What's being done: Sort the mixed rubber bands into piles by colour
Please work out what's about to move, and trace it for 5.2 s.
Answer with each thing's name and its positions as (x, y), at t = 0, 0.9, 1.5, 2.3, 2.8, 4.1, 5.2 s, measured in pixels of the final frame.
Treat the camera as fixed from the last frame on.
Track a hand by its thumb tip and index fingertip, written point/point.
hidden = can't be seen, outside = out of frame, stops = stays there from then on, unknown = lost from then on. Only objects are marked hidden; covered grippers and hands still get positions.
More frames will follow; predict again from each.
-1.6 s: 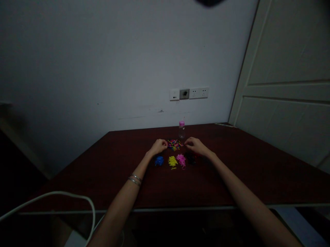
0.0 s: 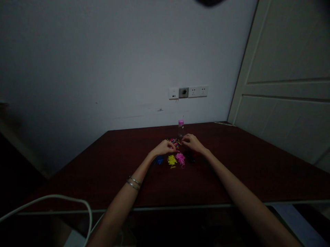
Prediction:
black rubber band: hidden hidden hidden (183, 147) (189, 150) (187, 153) (191, 153)
left hand: (174, 151)/(175, 152) (168, 145)/(169, 145) (160, 142)/(160, 143) stops
right hand: (182, 142)/(182, 142) (179, 146)/(179, 147) (176, 151)/(178, 152) (185, 147)/(184, 149) (192, 151)/(191, 153) (187, 154)/(187, 154) (192, 153)/(191, 153)

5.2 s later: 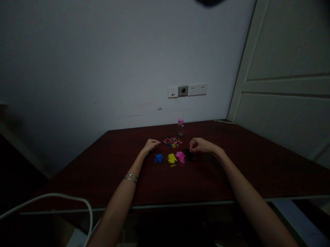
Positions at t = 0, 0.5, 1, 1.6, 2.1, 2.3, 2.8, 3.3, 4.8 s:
black rubber band: hidden hidden hidden hidden hidden hidden (179, 142) (190, 150) hidden
left hand: (161, 143)/(161, 144) (160, 144)/(160, 144) (162, 144)/(162, 142) (160, 142)/(161, 142) (161, 138)/(161, 138) (168, 139)/(168, 139) (177, 142)/(177, 142) (165, 138)/(165, 138) (161, 141)/(162, 140)
right hand: (192, 151)/(191, 151) (199, 139)/(198, 140) (195, 140)/(194, 141) (194, 141)/(193, 142) (190, 140)/(188, 140) (183, 142)/(181, 140) (181, 144)/(180, 144) (191, 149)/(191, 150) (190, 145)/(188, 146)

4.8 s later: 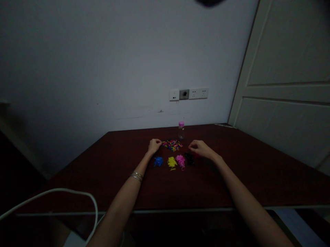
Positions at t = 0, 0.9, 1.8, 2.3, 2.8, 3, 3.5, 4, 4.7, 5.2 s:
yellow rubber band: hidden (169, 140) (168, 140) (170, 156) hidden hidden hidden hidden hidden hidden
yellow rubber band: hidden hidden hidden hidden hidden hidden hidden hidden (180, 149) (172, 155)
left hand: (161, 143)/(162, 143) (168, 141)/(169, 141) (168, 140)/(168, 141) (169, 156)/(170, 156) (169, 154)/(170, 154) (165, 147)/(165, 148) (162, 144)/(162, 146) stops
right hand: (191, 148)/(189, 149) (171, 143)/(169, 141) (179, 143)/(179, 144) (181, 144)/(179, 143) (181, 145)/(180, 144) (181, 147)/(180, 147) (180, 148)/(181, 150) (181, 148)/(182, 148) (182, 150)/(182, 151) (176, 155)/(175, 156)

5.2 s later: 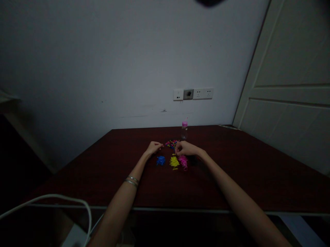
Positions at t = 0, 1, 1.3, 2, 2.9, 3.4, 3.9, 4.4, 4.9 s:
left hand: (163, 144)/(163, 147) (163, 145)/(164, 147) (164, 146)/(164, 147) (176, 150)/(176, 150) (173, 150)/(174, 150) (173, 145)/(173, 145) stops
right hand: (178, 154)/(177, 155) (193, 142)/(196, 146) (194, 143)/(196, 146) (199, 139)/(198, 144) (199, 139)/(198, 144) (194, 139)/(193, 140) (179, 149)/(175, 141) (178, 146)/(176, 145) (177, 151)/(175, 145)

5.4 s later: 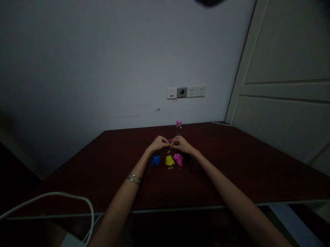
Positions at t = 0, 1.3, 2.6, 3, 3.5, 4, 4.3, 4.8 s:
yellow rubber band: (171, 144) (180, 141) (177, 143) (173, 144) (171, 145) (169, 156) (169, 158) hidden
left hand: (168, 145)/(169, 146) (164, 150)/(166, 150) (162, 142)/(163, 143) (169, 145)/(171, 143) (170, 146)/(172, 146) (167, 156)/(169, 156) (167, 157)/(169, 158) (161, 147)/(162, 148)
right hand: (172, 147)/(171, 146) (182, 142)/(180, 142) (178, 144)/(179, 145) (175, 146)/(175, 147) (174, 147)/(174, 148) (177, 144)/(176, 145) (176, 145)/(176, 146) (174, 150)/(171, 150)

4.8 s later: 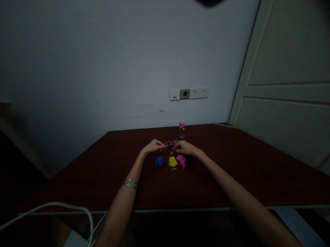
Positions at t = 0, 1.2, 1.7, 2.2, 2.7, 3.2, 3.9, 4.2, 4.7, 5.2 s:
blue rubber band: hidden hidden hidden hidden (169, 148) (169, 148) (161, 153) (160, 158) hidden hidden
left hand: (164, 148)/(165, 149) (160, 144)/(161, 148) (161, 146)/(162, 148) (165, 149)/(166, 149) (168, 149)/(169, 149) (167, 148)/(168, 149) (159, 152)/(160, 153) (157, 159)/(159, 160) (155, 146)/(155, 148) (153, 143)/(154, 146)
right hand: (177, 151)/(174, 151) (176, 157)/(174, 158) (180, 148)/(179, 149) (196, 146)/(194, 147) (198, 147)/(196, 148) (197, 148)/(195, 149) (196, 149)/(195, 149) (196, 149)/(194, 150) (185, 147)/(183, 148) (173, 150)/(173, 150)

